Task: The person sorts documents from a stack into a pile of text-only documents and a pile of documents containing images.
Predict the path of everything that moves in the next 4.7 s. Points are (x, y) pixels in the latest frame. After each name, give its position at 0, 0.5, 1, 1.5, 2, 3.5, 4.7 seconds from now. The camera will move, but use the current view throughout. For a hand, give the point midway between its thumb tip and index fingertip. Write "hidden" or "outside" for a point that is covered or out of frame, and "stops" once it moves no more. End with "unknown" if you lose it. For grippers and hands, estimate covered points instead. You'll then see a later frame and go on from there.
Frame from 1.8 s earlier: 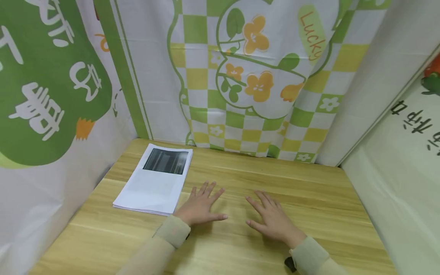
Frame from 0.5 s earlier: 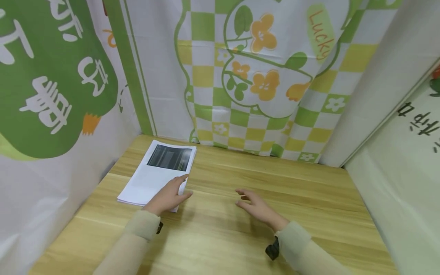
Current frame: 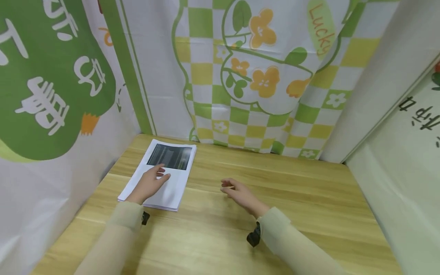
sheet with one dark picture: (162, 172) (162, 172) (162, 172) (162, 172) (162, 172) (166, 172) (185, 176)
left hand: (171, 168) (154, 162) (146, 161) (142, 164) (143, 166) (147, 166) (163, 171)
right hand: (225, 183) (208, 175) (198, 170) (193, 175) (191, 176) (191, 174) (212, 177)

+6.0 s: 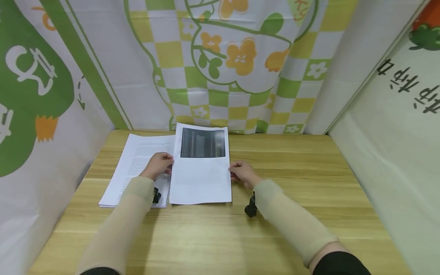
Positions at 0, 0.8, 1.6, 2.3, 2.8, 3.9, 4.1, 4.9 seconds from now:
sheet with one dark picture: (201, 164) (220, 168) stops
left hand: (177, 160) (197, 163) (199, 165) (199, 164) (197, 162) (142, 153) (132, 154) (121, 160)
right hand: (232, 168) (250, 174) (251, 173) (252, 173) (252, 169) (215, 162) (206, 164) (186, 168)

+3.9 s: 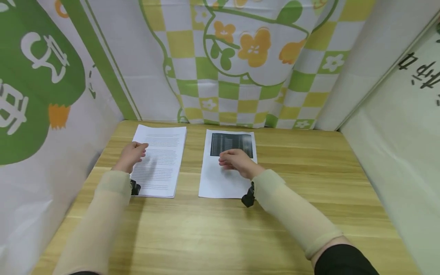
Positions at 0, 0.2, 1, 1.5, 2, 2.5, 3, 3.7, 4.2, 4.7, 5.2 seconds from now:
text-only sheet with faint print: (155, 160) (155, 160) (155, 160) (155, 160) (155, 160) (155, 160) (155, 160) (158, 159) (161, 160) (171, 154) (181, 153)
left hand: (151, 145) (141, 145) (131, 151) (133, 151) (134, 154) (135, 156) (138, 156) (135, 157) (138, 159) (146, 155) (156, 153)
right hand: (224, 156) (215, 158) (194, 161) (187, 164) (184, 165) (182, 165) (183, 165) (187, 164) (190, 164) (204, 161) (214, 160)

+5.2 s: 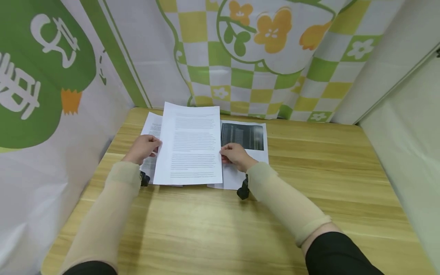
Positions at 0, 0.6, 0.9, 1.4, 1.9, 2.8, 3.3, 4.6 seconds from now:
text-only sheet with faint print: (190, 144) (209, 146) (221, 149) (238, 152) (257, 152) (292, 160) (307, 161) (315, 163)
left hand: (166, 143) (184, 146) (194, 148) (212, 151) (230, 150) (264, 155) (278, 158) (283, 162)
right hand: (224, 152) (242, 155) (253, 157) (270, 162) (289, 163) (322, 169) (337, 169) (345, 171)

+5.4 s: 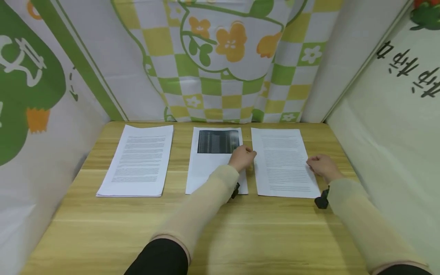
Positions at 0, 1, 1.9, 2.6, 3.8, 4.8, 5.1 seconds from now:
left hand: (255, 151) (212, 142) (162, 148) (125, 154) (116, 161) (122, 162) (123, 162)
right hand: (309, 162) (265, 154) (224, 159) (194, 156) (173, 165) (168, 166) (171, 165)

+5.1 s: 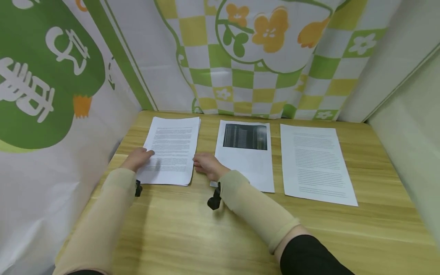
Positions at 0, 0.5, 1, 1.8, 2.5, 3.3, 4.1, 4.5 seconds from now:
text-only sheet with darker paragraphs: (170, 150) (173, 150) (175, 152) (189, 159) (197, 155) (227, 154) (243, 157) (249, 156)
left hand: (153, 151) (151, 150) (153, 157) (167, 151) (171, 145) (200, 141) (216, 141) (222, 140)
right hand: (198, 157) (202, 154) (205, 159) (219, 159) (233, 162) (264, 168) (280, 175) (285, 175)

